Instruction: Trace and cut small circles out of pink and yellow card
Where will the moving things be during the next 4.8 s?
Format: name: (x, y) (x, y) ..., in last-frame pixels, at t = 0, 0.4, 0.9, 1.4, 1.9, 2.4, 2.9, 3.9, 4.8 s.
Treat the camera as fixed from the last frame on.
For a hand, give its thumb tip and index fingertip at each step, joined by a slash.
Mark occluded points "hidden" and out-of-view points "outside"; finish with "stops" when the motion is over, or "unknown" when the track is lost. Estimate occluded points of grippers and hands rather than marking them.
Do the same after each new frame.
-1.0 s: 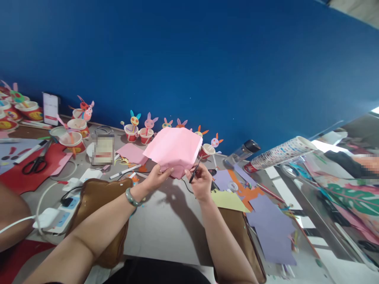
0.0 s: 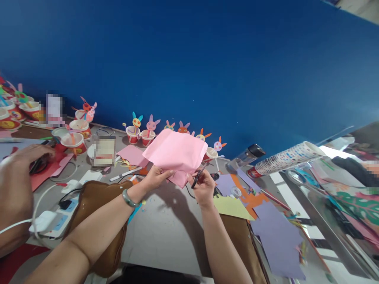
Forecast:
large pink card sheet with traced circles: (176, 152) (166, 147) (164, 147) (171, 152) (173, 157) (173, 158) (172, 158) (174, 156) hidden
black-handled scissors: (198, 177) (199, 182) (181, 187) (185, 188) stops
left hand: (177, 172)/(168, 177) (169, 162)/(157, 172) (172, 166)/(168, 171) (173, 170)/(168, 175) (174, 173)/(163, 179) (177, 174)/(163, 181) (177, 175)/(161, 181) (176, 173)/(165, 165) unknown
right hand: (187, 173)/(194, 178) (186, 183)/(190, 184) (172, 196)/(174, 193) (182, 196)/(178, 197) (181, 199)/(178, 201) (181, 198)/(179, 201) (182, 196)/(180, 201) stops

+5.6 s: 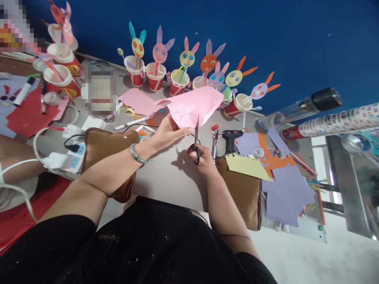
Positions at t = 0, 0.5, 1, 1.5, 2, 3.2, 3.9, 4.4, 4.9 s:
large pink card sheet with traced circles: (194, 106) (195, 107) (192, 109) (169, 82) (160, 80) (159, 78) (153, 70) (153, 71) (165, 86)
black-handled scissors: (196, 144) (194, 146) (192, 145) (183, 144) (174, 129) (171, 135) (160, 133) (163, 132) (190, 141)
left hand: (199, 130)/(186, 123) (194, 128)/(183, 129) (190, 123)/(183, 117) (170, 95)/(163, 80) (164, 88)/(160, 86) (163, 83)/(160, 81) (154, 82)/(151, 73) (154, 79)/(150, 82) (177, 99)/(168, 97)
right hand: (188, 152)/(189, 155) (187, 152)/(188, 156) (186, 153)/(188, 156) (177, 152)/(183, 150) (168, 141)/(167, 125) (159, 141)/(156, 132) (159, 137)/(165, 137) (161, 137)/(167, 137) (181, 146)/(193, 147)

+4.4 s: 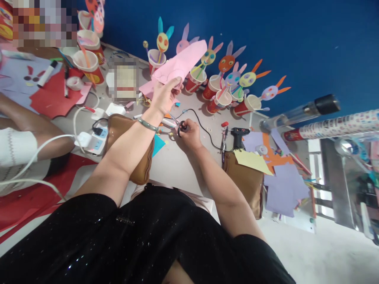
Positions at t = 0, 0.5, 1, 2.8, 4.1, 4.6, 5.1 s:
large pink card sheet with traced circles: (181, 64) (192, 79) (226, 79) (202, 69) hidden hidden (224, 88)
black-handled scissors: (179, 125) (205, 134) (223, 137) (156, 160) (220, 174) (211, 176) (234, 130)
brown leather pouch: (243, 183) (243, 183) (243, 183) (243, 183) (242, 185) (235, 185) (237, 185)
left hand: (180, 72)/(175, 74) (202, 91)/(192, 90) (228, 105)/(213, 112) (198, 95)/(192, 83) unknown
right hand: (176, 129)/(183, 129) (198, 138)/(207, 139) (216, 144)/(213, 143) (148, 165)/(160, 167) (222, 181)/(227, 177) (214, 182)/(220, 182) (217, 129)/(224, 132)

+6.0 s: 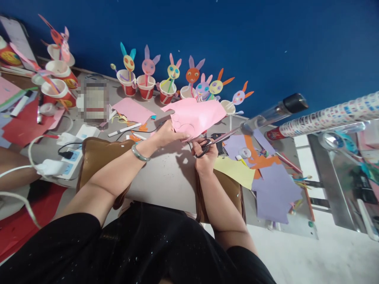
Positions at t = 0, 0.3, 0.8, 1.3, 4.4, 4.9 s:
large pink card sheet with traced circles: (195, 117) (197, 119) (194, 101) (185, 95) (190, 105) (190, 105)
black-handled scissors: (212, 142) (212, 143) (206, 142) (189, 145) stops
left hand: (191, 135)/(191, 125) (193, 141)/(191, 134) (191, 122)/(191, 109) (191, 124)/(187, 109) (185, 131)/(177, 120) (187, 136)/(182, 126)
right hand: (193, 141)/(200, 148) (192, 141)/(202, 148) (190, 145)/(194, 146) (179, 153)/(179, 152) (182, 149)/(182, 153) (182, 148)/(182, 152)

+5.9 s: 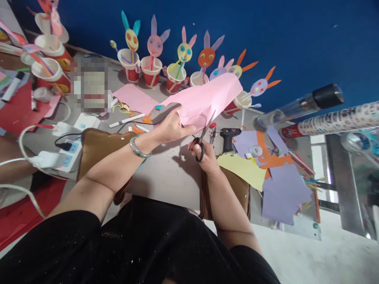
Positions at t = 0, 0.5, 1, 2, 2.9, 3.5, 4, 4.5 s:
large pink card sheet with traced circles: (205, 100) (206, 101) (207, 101) (209, 102) (212, 105) (212, 108) (209, 109) (206, 109)
left hand: (193, 127)/(195, 116) (191, 127)/(196, 115) (192, 126)/(196, 119) (195, 126)/(200, 110) (194, 130)/(200, 114) (195, 131)/(190, 121) (191, 131)/(187, 123) (187, 132)/(176, 126)
right hand: (194, 144)/(190, 148) (194, 145)/(193, 150) (194, 146)/(194, 150) (194, 146)/(194, 151) (192, 147)/(192, 151) (191, 149)/(191, 151) (190, 150)/(192, 153) (186, 150)/(192, 153)

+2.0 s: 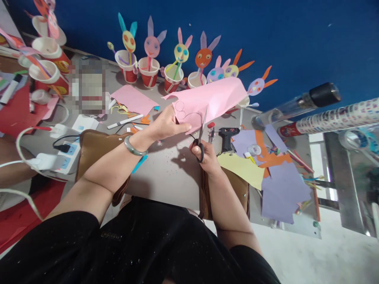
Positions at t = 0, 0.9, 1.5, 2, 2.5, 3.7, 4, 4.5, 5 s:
large pink card sheet with traced circles: (206, 103) (209, 105) (209, 108) (206, 109) (203, 109) (207, 111) (206, 112) (206, 115) (207, 117)
left hand: (192, 126)/(197, 110) (192, 130)/(197, 114) (192, 131)/(188, 121) (188, 131)/(184, 123) (185, 132)/(174, 127) (185, 133)/(186, 119) (185, 133)/(187, 115) (187, 129)/(190, 109) (184, 133)/(189, 118)
right hand: (192, 146)/(192, 151) (190, 147)/(190, 151) (189, 149)/(190, 151) (188, 150)/(190, 153) (184, 150)/(190, 153) stops

